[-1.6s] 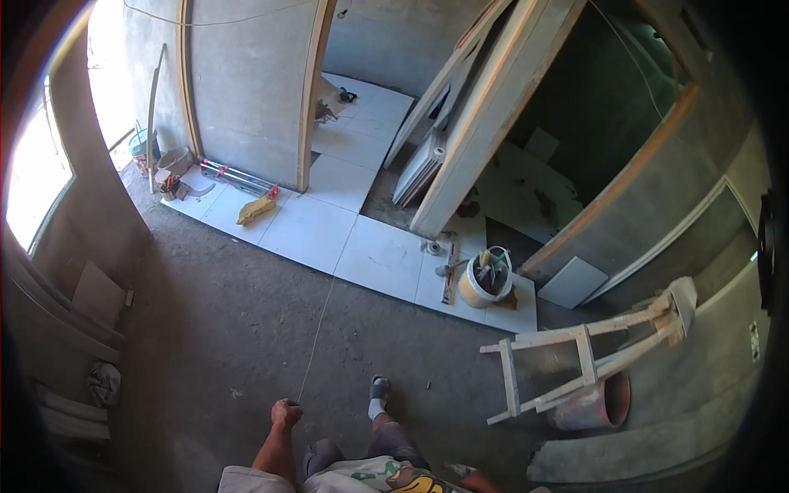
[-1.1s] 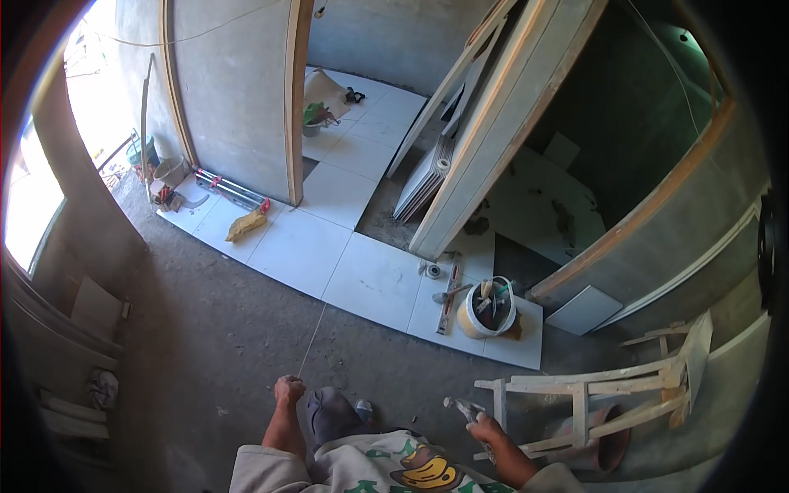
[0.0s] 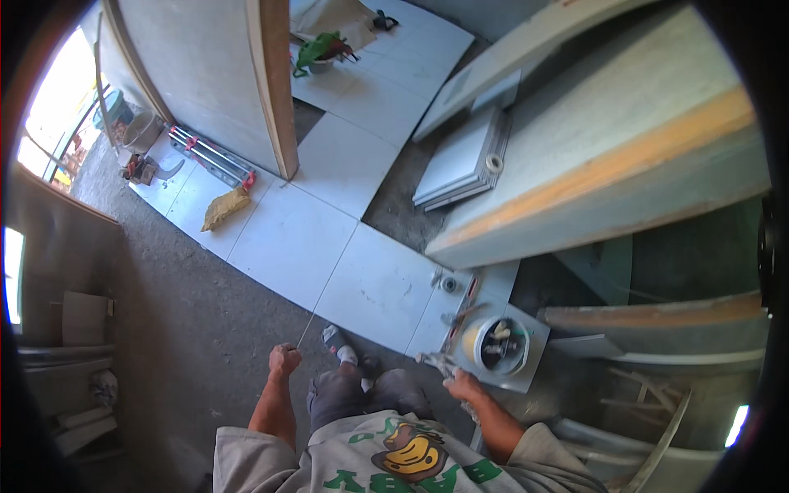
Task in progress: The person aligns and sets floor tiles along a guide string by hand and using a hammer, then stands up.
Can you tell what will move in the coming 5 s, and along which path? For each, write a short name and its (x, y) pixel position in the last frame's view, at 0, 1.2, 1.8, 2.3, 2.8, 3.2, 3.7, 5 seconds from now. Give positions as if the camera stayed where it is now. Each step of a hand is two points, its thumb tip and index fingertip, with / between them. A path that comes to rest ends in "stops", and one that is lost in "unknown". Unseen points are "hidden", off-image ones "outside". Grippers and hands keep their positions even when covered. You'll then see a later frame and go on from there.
claw hammer: (448, 372) (473, 320) (466, 221) (468, 223) (476, 220) (444, 223) (411, 218) (393, 207)
white guide string: (306, 329) (261, 426) (290, 401) (287, 391) (280, 369) (277, 339) (307, 302) (311, 315)
left hand: (296, 354)/(298, 353) (316, 336)/(317, 335) (349, 310)/(350, 310) (343, 300)/(344, 300) (341, 281)/(342, 281) (325, 264)/(328, 266) (348, 240)/(348, 242) (369, 229)/(368, 230)
right hand: (443, 383)/(455, 375) (468, 335)/(479, 322) (468, 230)/(470, 225) (472, 229)/(474, 226) (471, 224)/(474, 218) (427, 224)/(434, 216) (409, 221)/(411, 214) (368, 227)/(367, 223)

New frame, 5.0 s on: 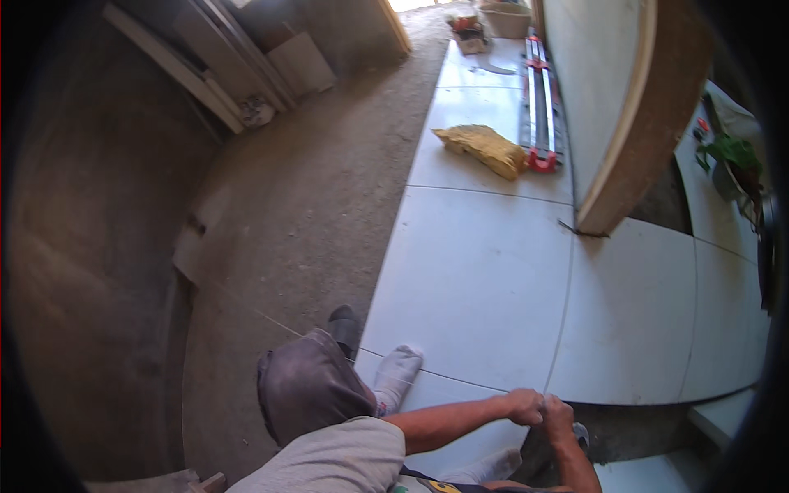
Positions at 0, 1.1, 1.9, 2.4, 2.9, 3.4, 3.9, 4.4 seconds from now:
claw hammer: (579, 438) (558, 456) stops
white guide string: (357, 349) (450, 383) (456, 384) (440, 380) (437, 379) (446, 384) (450, 385) (429, 380)
left hand: (531, 419)/(531, 415) (546, 417)/(544, 414) (533, 398)/(532, 396) (498, 397)/(499, 395) (506, 396)/(505, 389) (521, 413)/(520, 408) (526, 428)/(524, 424) (520, 439)/(518, 434)
right hand: (539, 409)/(546, 405) (608, 418)/(610, 419) (629, 415)/(632, 421) (632, 414)/(634, 420) stops

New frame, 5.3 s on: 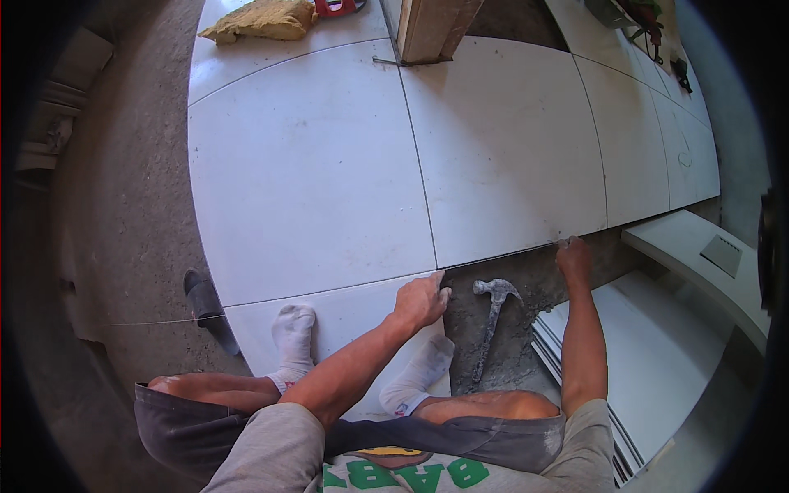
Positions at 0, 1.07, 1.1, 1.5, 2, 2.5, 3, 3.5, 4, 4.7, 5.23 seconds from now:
white guide string: (314, 292) (271, 299) (270, 301) (274, 298) (273, 300) (287, 293) (278, 295) (278, 298) (312, 287) (307, 289) (340, 277)
black slide sandal: (208, 311) (208, 311) (208, 311) (208, 311) (202, 297) (185, 270) (159, 346) (204, 349) (213, 368) stops
left hand: (447, 294)/(439, 275) (448, 274)/(445, 278) (448, 274)/(445, 278) (424, 283)/(416, 293) (206, 287)/(192, 285) (189, 252)/(180, 251) (144, 312)/(140, 311) (235, 335)/(232, 334) (224, 280)/(223, 272) (441, 275)/(440, 271) (427, 294)/(421, 281)
right hand: (563, 240)/(568, 245) (565, 240)/(570, 245) (566, 240)/(571, 244) (569, 238)/(574, 243) (570, 237)/(576, 241) (583, 234)/(589, 236) (569, 239)/(571, 246) (568, 238)/(572, 243) (564, 239)/(571, 243) (561, 236)/(569, 239) (547, 238)/(549, 237)

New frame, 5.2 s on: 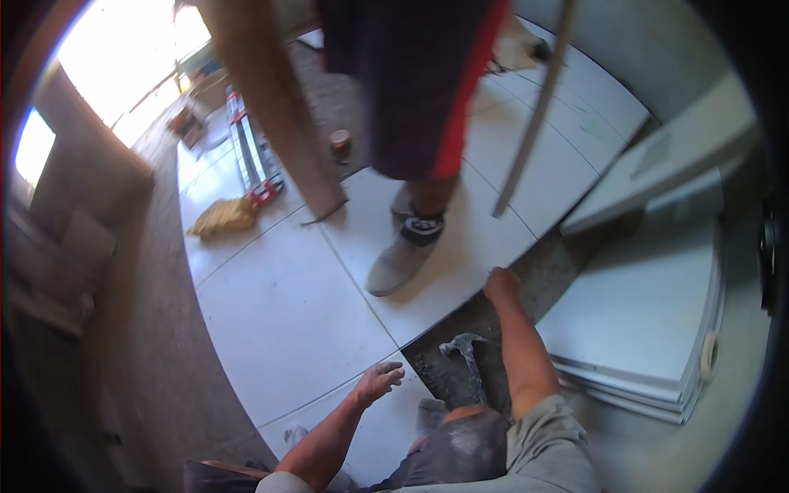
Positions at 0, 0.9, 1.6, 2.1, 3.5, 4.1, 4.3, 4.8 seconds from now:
white guide string: (339, 387) (431, 365) (450, 358) (405, 356) (294, 414) stops
left hand: (400, 370)/(399, 366) (421, 392)/(417, 386) (454, 388)/(451, 381) (425, 387)/(422, 383) (364, 381)/(365, 379) (359, 380)/(363, 380) stops
right hand: (489, 282)/(492, 281) (507, 311)/(507, 310) (513, 311)/(516, 313) (496, 289)/(503, 292) (503, 276)/(514, 274) (501, 275)/(512, 273) stops

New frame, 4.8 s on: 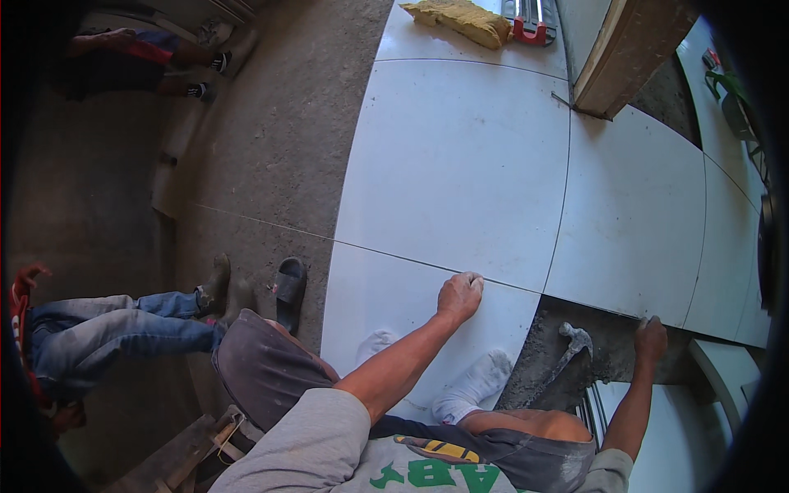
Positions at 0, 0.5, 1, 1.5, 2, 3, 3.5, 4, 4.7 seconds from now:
white guide string: (385, 254) (425, 262) (427, 264) (430, 265) (398, 256) (371, 249) stops

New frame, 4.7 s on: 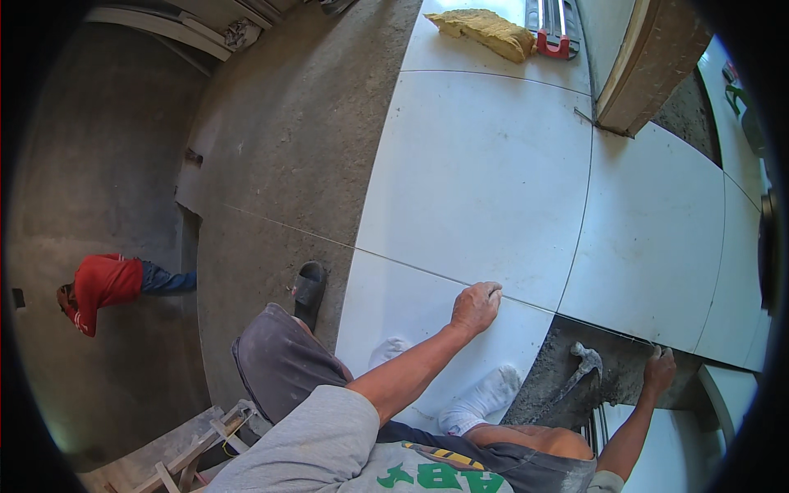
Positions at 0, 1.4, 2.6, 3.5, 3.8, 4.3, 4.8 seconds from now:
white guide string: (397, 261) (417, 266) hidden (413, 267) (404, 265) stops
left hand: (498, 292)/(498, 288) (508, 300)/(508, 294) (519, 340)/(528, 310) (543, 346)/(553, 313) (544, 343)/(555, 311) stops

